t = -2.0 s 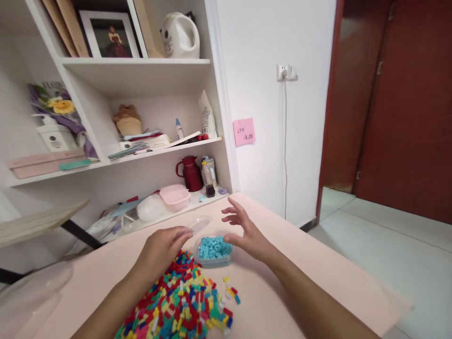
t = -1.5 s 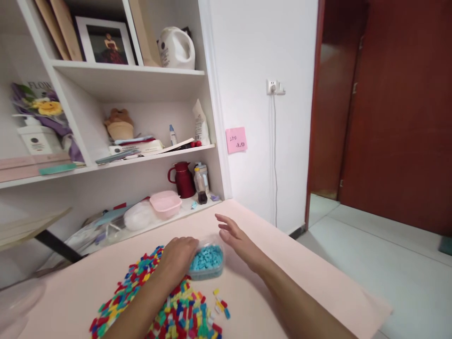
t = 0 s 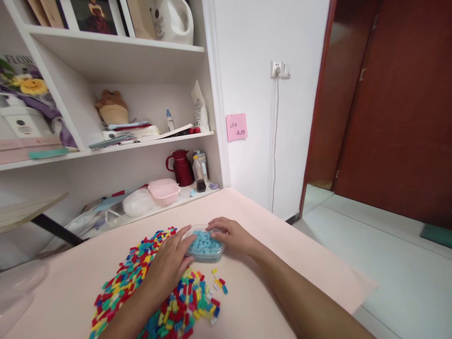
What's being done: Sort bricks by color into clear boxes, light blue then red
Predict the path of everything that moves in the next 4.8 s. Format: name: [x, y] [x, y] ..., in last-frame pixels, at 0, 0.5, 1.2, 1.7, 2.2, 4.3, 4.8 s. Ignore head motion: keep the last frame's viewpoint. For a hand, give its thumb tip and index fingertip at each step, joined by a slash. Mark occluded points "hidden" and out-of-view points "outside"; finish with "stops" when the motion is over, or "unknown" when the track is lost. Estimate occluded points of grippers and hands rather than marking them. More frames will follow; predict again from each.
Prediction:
clear plastic lid: [204, 239] [202, 241] [204, 244] [204, 244] [207, 243] [207, 206] [209, 196]
clear box of light blue bricks: [205, 247] [205, 247] [204, 251] [204, 250] [208, 249] [207, 210] [210, 199]
left hand: [187, 257]/[196, 239] [188, 257]/[198, 238] [188, 258]/[199, 240] [193, 269]/[197, 240] [200, 267]/[203, 229] [71, 307]/[85, 301] unknown
right hand: [211, 236]/[206, 231] [208, 240]/[202, 233] [207, 265]/[197, 242] [202, 271]/[198, 240] [207, 277]/[201, 230] [214, 218]/[211, 208] [209, 204]/[214, 196]

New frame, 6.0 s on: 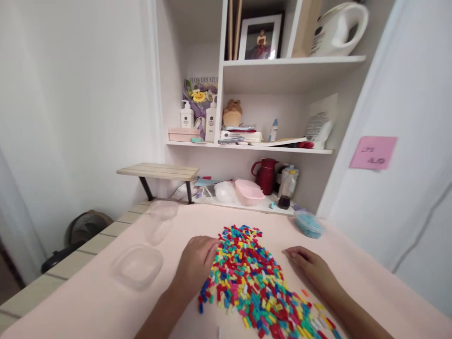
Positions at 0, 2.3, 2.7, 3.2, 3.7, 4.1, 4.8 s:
clear open plastic box: [138, 266] [290, 239] [286, 240] stops
pile of mixed colored bricks: [251, 281] [251, 281] [251, 281] [243, 274] [227, 266] [231, 262] [237, 248]
left hand: [212, 245]/[219, 245] [197, 227]/[200, 227] [199, 230]/[204, 230] [203, 234]/[209, 237] [203, 235]/[210, 239] [202, 237]/[209, 239] [201, 235]/[208, 236]
right hand: [292, 254]/[287, 255] [319, 230]/[319, 227] [303, 235]/[299, 242] outside/[285, 278] [241, 257]/[236, 235] outside/[226, 335] [211, 282]/[209, 281]

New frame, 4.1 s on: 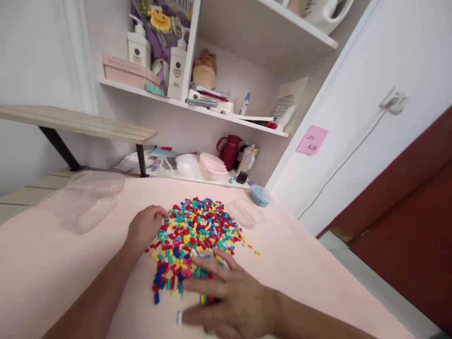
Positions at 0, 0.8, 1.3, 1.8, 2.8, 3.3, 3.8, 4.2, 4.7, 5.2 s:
pile of mixed colored bricks: [192, 240] [199, 224] [197, 229] [192, 230] [196, 233] stops
small orange-red brick: [250, 247] [250, 247] [250, 247] [241, 241] [225, 230] [225, 230] [252, 202] [256, 200] [279, 193] [252, 226]
right hand: [211, 337]/[186, 326] [169, 270]/[165, 269] [255, 257]/[254, 238] [214, 223]/[210, 207] [236, 237]/[225, 227] [237, 233]/[228, 230] [257, 205]/[253, 204] [262, 203]/[256, 203] [285, 196]/[279, 195] [251, 205]/[246, 208]

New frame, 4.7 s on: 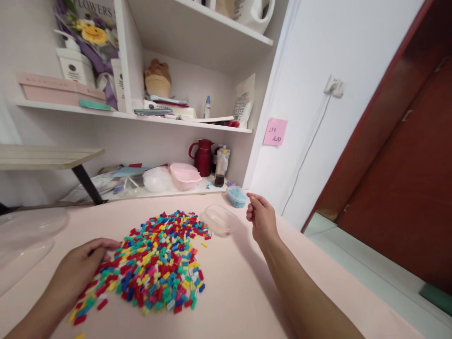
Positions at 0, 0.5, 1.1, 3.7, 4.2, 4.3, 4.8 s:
small orange-red brick: [248, 194] [228, 235] [228, 235] [228, 235] [228, 235] hidden hidden
small red brick: hidden hidden hidden [209, 236] [229, 228] stops
right hand: [250, 197]/[246, 196] [222, 213]/[218, 217] [223, 221]/[221, 226] [217, 235]/[213, 235] [235, 211]/[234, 200] [228, 217]/[224, 207] [199, 256]/[192, 252]

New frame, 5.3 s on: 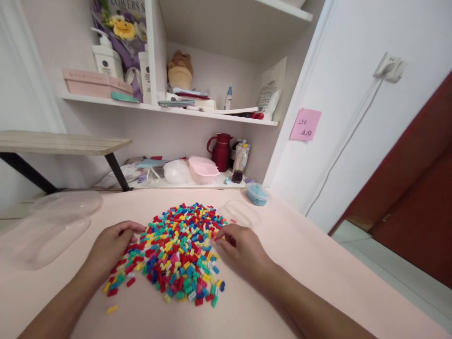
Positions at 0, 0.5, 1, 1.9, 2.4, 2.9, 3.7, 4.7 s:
small red brick: [214, 238] [234, 221] stops
small red brick: hidden hidden hidden hidden [217, 264] [249, 205] [241, 218] [241, 218]
small red brick: hidden hidden hidden [204, 292] [204, 292] [204, 292] [204, 294] [220, 256]
right hand: [222, 241]/[218, 243] [255, 208]/[251, 202] [205, 322]/[191, 262] [218, 255]/[224, 257] [224, 265]/[220, 268] [253, 207]/[253, 206] [207, 294]/[203, 288] [222, 257]/[224, 258]

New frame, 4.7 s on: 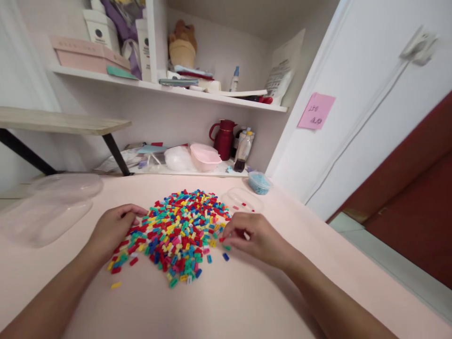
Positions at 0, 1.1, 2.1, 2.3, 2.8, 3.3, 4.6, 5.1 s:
right hand: [224, 240]/[226, 241] [217, 246]/[205, 250] [217, 251]/[206, 248] [215, 254]/[203, 249] [213, 258]/[207, 254] [213, 246]/[209, 248] [216, 253]/[214, 250] [217, 252]/[215, 252]

